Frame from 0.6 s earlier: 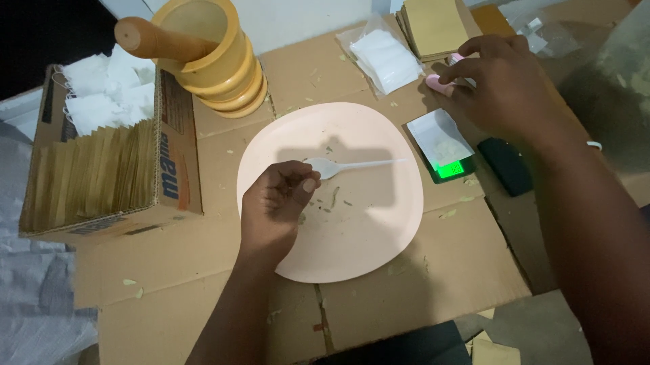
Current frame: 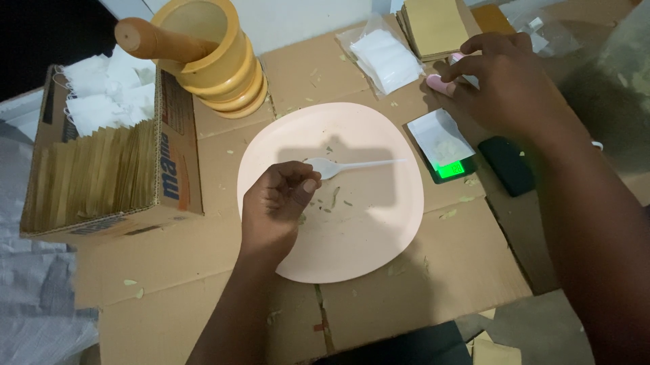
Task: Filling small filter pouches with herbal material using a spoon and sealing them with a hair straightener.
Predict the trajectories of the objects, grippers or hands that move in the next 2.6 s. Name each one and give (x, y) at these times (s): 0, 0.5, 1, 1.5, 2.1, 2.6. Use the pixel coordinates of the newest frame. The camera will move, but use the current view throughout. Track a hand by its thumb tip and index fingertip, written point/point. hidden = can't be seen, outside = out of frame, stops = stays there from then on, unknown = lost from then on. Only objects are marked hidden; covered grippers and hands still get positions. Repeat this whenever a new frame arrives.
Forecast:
white filter pouch with herbs: (440, 138) (441, 140) (442, 136) (315, 170) (305, 183) (295, 173)
left hand: (311, 185)/(309, 172) (311, 184)/(309, 172) (311, 185)/(310, 172) (314, 185)/(290, 153) (304, 177)/(290, 161) (283, 172)/(275, 160)
right hand: (434, 86)/(445, 79) (428, 104)/(419, 111) (438, 100)/(435, 95) (331, 139)/(333, 150) (315, 171)/(310, 161) (458, 70)/(463, 73)

